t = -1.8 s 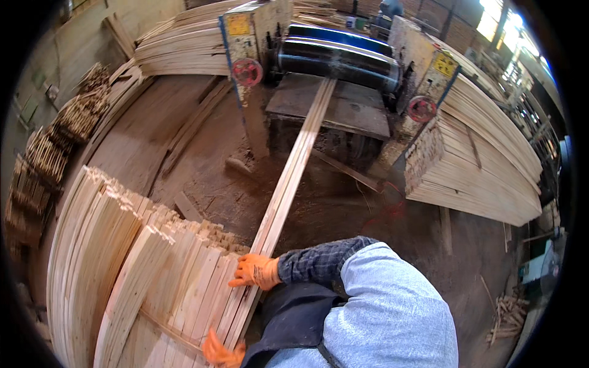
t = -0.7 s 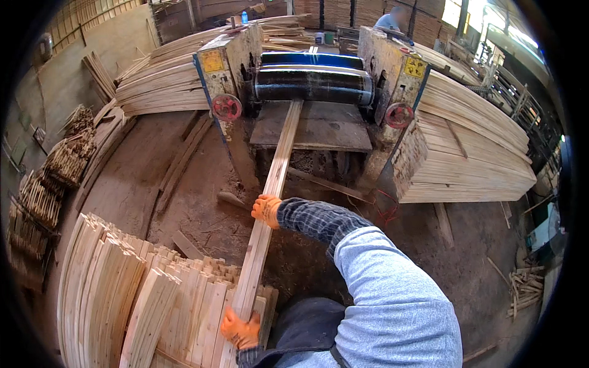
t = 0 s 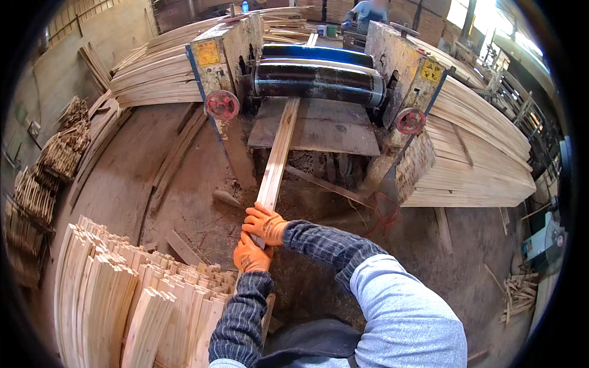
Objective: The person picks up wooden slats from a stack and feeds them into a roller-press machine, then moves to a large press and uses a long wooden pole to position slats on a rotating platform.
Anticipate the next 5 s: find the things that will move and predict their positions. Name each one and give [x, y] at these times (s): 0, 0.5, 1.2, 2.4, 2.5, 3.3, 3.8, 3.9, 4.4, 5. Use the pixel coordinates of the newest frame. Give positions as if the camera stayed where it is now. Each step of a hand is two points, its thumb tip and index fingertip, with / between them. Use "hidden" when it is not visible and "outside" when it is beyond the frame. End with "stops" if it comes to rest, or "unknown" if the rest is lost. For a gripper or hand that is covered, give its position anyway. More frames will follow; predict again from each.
bunch of long wooden slats: [283, 136] [285, 100] [295, 92] [329, 29] [329, 29] [329, 29] [329, 29] [329, 29] hidden hidden
left hand: [270, 247]/[247, 236] [271, 204]/[249, 190] [287, 143]/[267, 129] [218, 334]/[201, 322] [217, 336]/[199, 324] [333, 309]/[320, 291] [422, 253]/[417, 238] [430, 244]/[424, 231] [504, 223]/[504, 215] [505, 207]/[503, 200]
right hand: [261, 236]/[246, 228] [285, 201]/[271, 181] [329, 169]/[332, 144] [319, 308]/[327, 297] [321, 308]/[329, 297] [444, 278]/[447, 269] [491, 273]/[494, 270] [497, 267]/[499, 264] [499, 298]/[499, 300] [529, 248]/[530, 249]

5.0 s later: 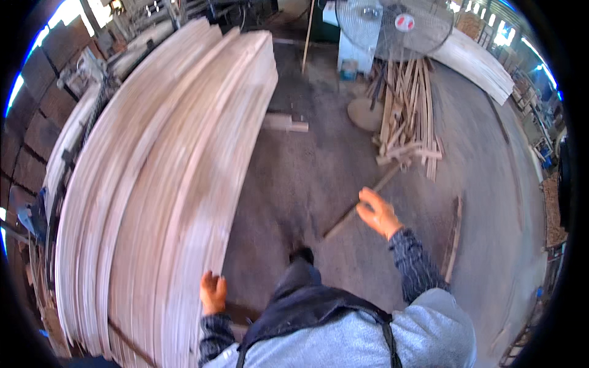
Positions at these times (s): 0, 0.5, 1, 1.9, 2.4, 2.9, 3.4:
long wooden pole: [307, 37] [307, 37] [307, 37] [318, 23] [288, 11] outside outside
left hand: [223, 280]/[210, 271] [277, 103]/[266, 100] [234, 86]/[222, 85] [263, 51]/[259, 55] [275, 42]/[271, 49] [230, 19]/[224, 20] [193, 18]/[188, 19]
right hand: [359, 210]/[362, 196] [395, 160]/[400, 160] [304, 44]/[306, 45] [313, 24]/[320, 26] [283, 9]/[283, 11] outside outside

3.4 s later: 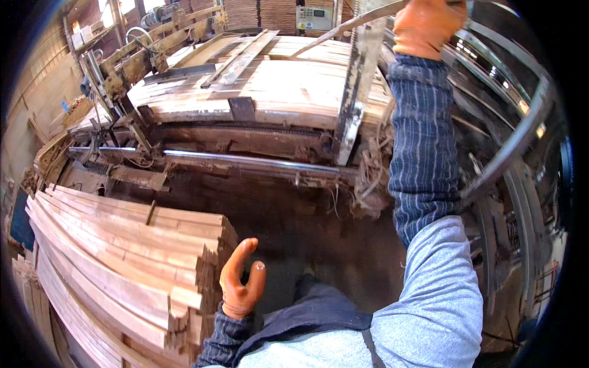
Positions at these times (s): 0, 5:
long wooden pole: [382, 12] [253, 80]
left hand: [257, 266]/[247, 244] [101, 88]/[127, 74]
right hand: outside [305, 52]/[301, 53]

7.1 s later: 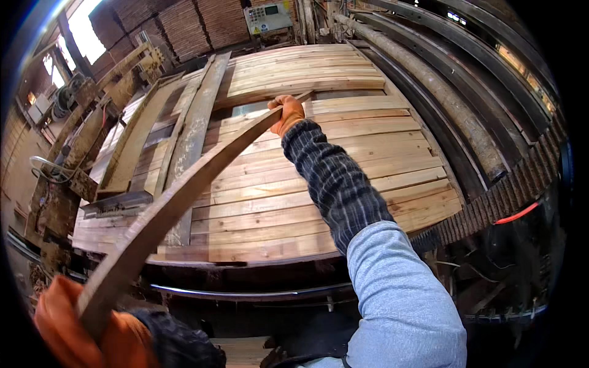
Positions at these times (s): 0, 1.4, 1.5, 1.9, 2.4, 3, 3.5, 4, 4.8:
long wooden pole: [216, 161] [169, 207] [179, 198] [203, 190] [177, 155] [187, 160] [200, 198] [212, 352] outside
right hand: [264, 96]/[263, 98] [250, 109]/[244, 111] [269, 114]/[272, 115] [297, 95]/[310, 99] [287, 99]/[301, 101] [294, 102]/[306, 104] [240, 116]/[240, 121] [245, 163]/[242, 171] [194, 213]/[181, 218]

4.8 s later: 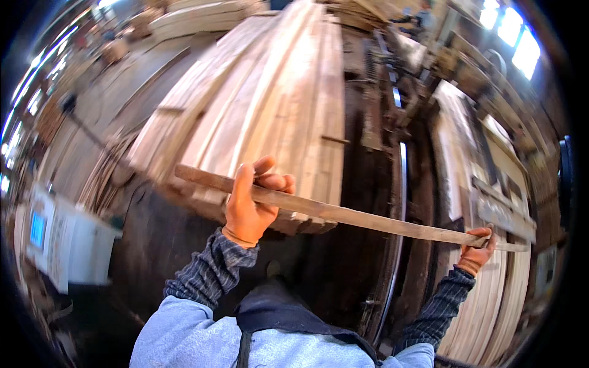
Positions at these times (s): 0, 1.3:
long wooden pole: [368, 221] [80, 300]
left hand: [242, 168]/[267, 162] [76, 351]/[70, 340]
right hand: [492, 234]/[489, 222] [96, 245]/[98, 252]

